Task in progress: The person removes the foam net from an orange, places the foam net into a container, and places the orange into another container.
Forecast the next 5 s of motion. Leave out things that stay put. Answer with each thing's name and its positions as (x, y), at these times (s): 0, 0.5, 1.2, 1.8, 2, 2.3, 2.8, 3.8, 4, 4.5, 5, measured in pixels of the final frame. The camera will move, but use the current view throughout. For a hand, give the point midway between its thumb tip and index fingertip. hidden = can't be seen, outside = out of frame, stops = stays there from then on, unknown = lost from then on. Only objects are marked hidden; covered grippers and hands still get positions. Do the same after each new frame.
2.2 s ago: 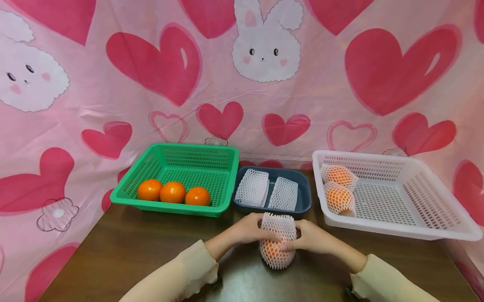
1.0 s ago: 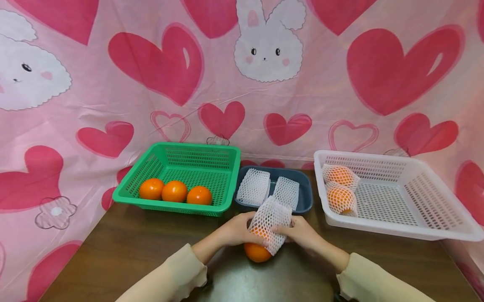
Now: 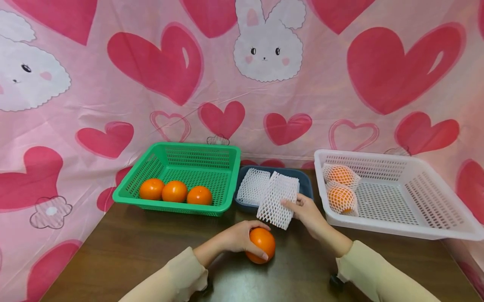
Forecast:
orange: (259, 246) (260, 245) (260, 244) (261, 244) (261, 244) (262, 245) (259, 240) (231, 203) (223, 191) (205, 177) (189, 173)
white foam net: (278, 200) (284, 185) (283, 188) (281, 190) (280, 190) (280, 191) (279, 190) (283, 188) stops
left hand: (268, 245) (269, 246) (269, 245) (269, 245) (269, 245) (270, 245) (268, 238) (238, 196) (229, 186) (209, 171) (192, 166)
right hand: (283, 200) (288, 183) (293, 181) (281, 186) (276, 198) (277, 203) (278, 194) (255, 189) (247, 192) (234, 195) (232, 193)

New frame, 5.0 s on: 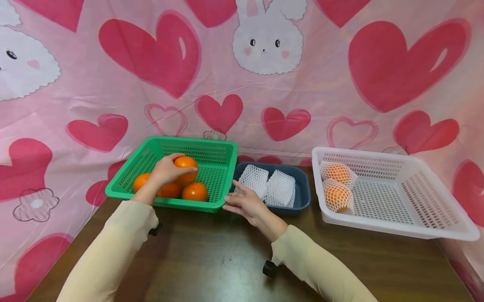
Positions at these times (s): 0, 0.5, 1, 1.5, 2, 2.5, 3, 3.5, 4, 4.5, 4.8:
orange: (185, 169) (171, 164) (169, 169) (168, 172) (168, 172) (164, 173) stops
left hand: (187, 162) (170, 156) (169, 164) (167, 171) (168, 171) (168, 156) (193, 154) (218, 163) (243, 171) (269, 178) (289, 188)
right hand: (228, 190) (228, 189) (228, 189) (228, 189) (228, 189) (228, 188) (235, 190) (251, 194) (284, 189) (333, 165) (345, 163)

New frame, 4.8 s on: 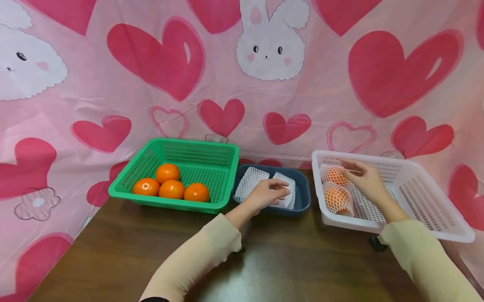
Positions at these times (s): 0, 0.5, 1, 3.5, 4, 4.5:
orange: (337, 176) (337, 176) (337, 176) hidden hidden (378, 194)
white foam net: (335, 175) (335, 175) (336, 175) hidden hidden (376, 193)
left hand: (291, 190) (313, 195) (323, 196) stops

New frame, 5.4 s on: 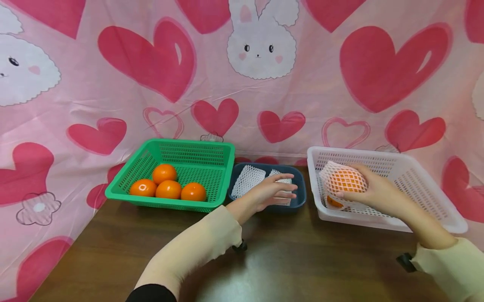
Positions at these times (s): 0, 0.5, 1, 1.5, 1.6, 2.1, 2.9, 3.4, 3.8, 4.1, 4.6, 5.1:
orange: (346, 184) (308, 203) (284, 223) (276, 227) (276, 226) (275, 233) (280, 238) (272, 236) (275, 242) (272, 239) (263, 238) (260, 241)
white foam net: (343, 182) (306, 204) (283, 222) (276, 228) (276, 228) (276, 232) (280, 237) (273, 233) (275, 238) (272, 234) (266, 229) (264, 227)
left hand: (295, 182) (284, 203) (274, 227) (271, 227) (271, 227) (273, 225) (275, 225) (271, 219) (271, 231) (268, 226) (265, 220) (268, 227)
right hand: (344, 182) (304, 200) (281, 221) (272, 225) (272, 226) (274, 220) (281, 226) (274, 229) (279, 233) (276, 230) (272, 236) (268, 228)

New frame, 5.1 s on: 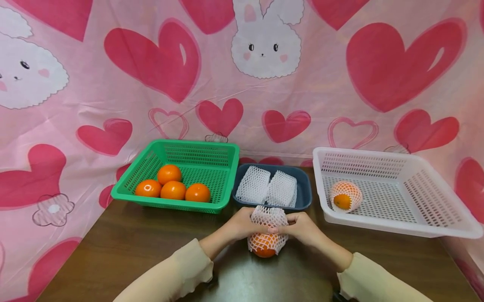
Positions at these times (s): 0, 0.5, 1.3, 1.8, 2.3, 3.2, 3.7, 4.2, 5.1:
orange: (265, 242) (261, 244) (259, 246) (258, 245) (259, 244) (257, 238) (246, 215) (223, 186) (194, 169)
white foam net: (268, 229) (265, 225) (274, 205) (284, 179) stops
left hand: (272, 228) (268, 224) (267, 237) (266, 240) (267, 240) (265, 232) (254, 207) (227, 176) (197, 160)
right hand: (272, 230) (270, 232) (278, 206) (287, 180) (290, 187) (299, 184) (280, 183) (249, 194) (230, 195)

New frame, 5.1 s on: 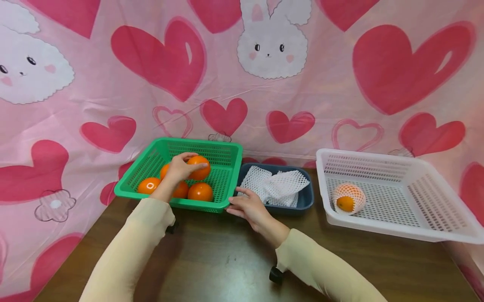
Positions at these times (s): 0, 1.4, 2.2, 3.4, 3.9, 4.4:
left hand: (201, 159) (198, 167) (215, 164) (283, 190) (309, 199) (327, 202)
right hand: (232, 195) (233, 195) (248, 194) (351, 171) (363, 180) unknown

